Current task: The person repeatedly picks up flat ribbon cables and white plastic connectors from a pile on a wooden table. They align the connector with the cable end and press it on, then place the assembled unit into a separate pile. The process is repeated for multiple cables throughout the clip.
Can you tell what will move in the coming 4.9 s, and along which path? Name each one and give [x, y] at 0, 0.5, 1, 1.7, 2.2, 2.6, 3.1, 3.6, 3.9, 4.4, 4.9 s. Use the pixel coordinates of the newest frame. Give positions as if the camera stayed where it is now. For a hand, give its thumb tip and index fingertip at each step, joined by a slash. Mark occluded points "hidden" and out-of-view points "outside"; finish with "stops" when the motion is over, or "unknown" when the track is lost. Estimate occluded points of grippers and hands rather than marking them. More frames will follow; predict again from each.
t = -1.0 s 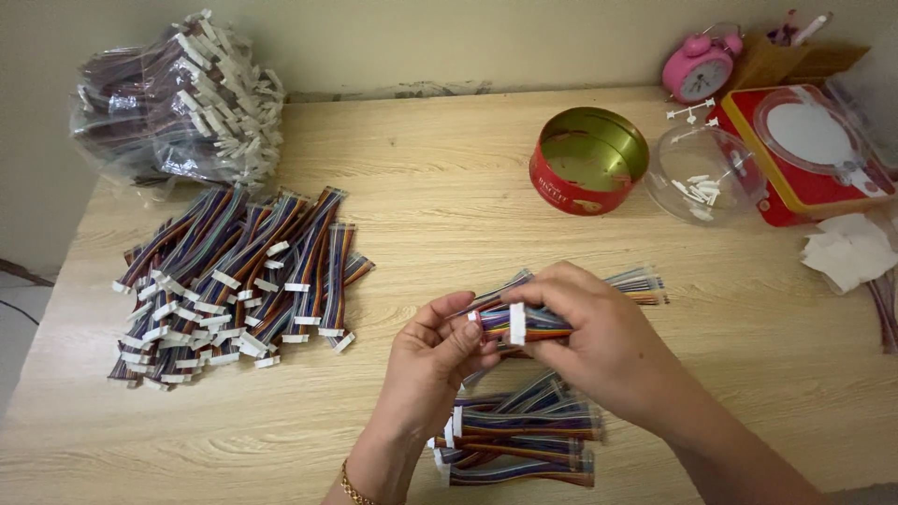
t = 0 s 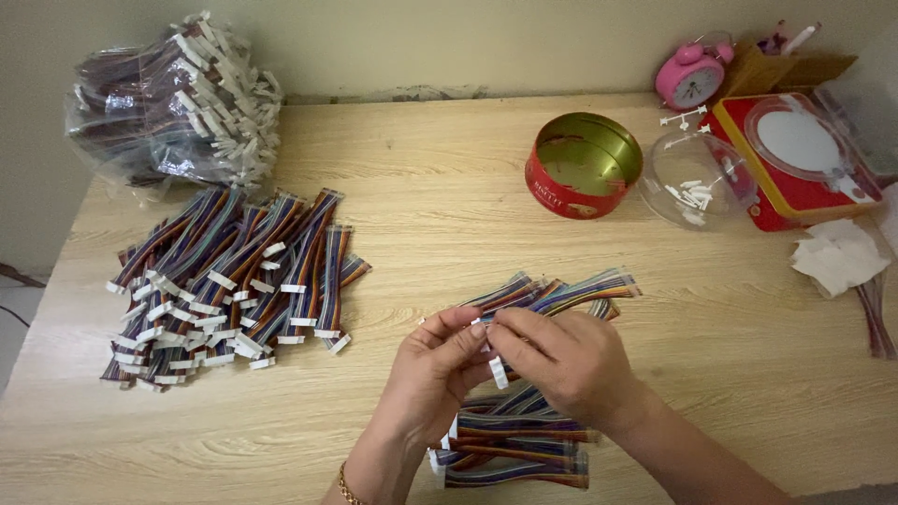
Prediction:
multicolored ribbon cable with white connector: [557, 299] [553, 305] [562, 310] [571, 323] [571, 322] [571, 320] [573, 318] [570, 323] [563, 319] [551, 302] [534, 306]
multicolored ribbon cable with white connector: [550, 344] [534, 352] [538, 352] [518, 375] [522, 369] [526, 356] [528, 353] [521, 363] [521, 352] [530, 350] [521, 350]
left hand: [474, 326]/[477, 315] [472, 330]/[457, 316] [479, 334]/[465, 316] [485, 336]/[466, 310] [484, 334]/[463, 312] [486, 334]/[467, 310] [485, 342]/[467, 310] [484, 342]/[468, 311] [480, 340]/[471, 313] [473, 335]/[479, 313] [481, 360]/[485, 335]
right hand: [517, 353]/[494, 328] [517, 358]/[496, 307] [511, 369]/[488, 319] [513, 365]/[486, 324] [513, 366]/[485, 321] [516, 367]/[492, 319] [518, 371]/[492, 321] [513, 370]/[489, 319] [509, 369]/[484, 316] [514, 361]/[529, 359] [501, 357]/[526, 359]

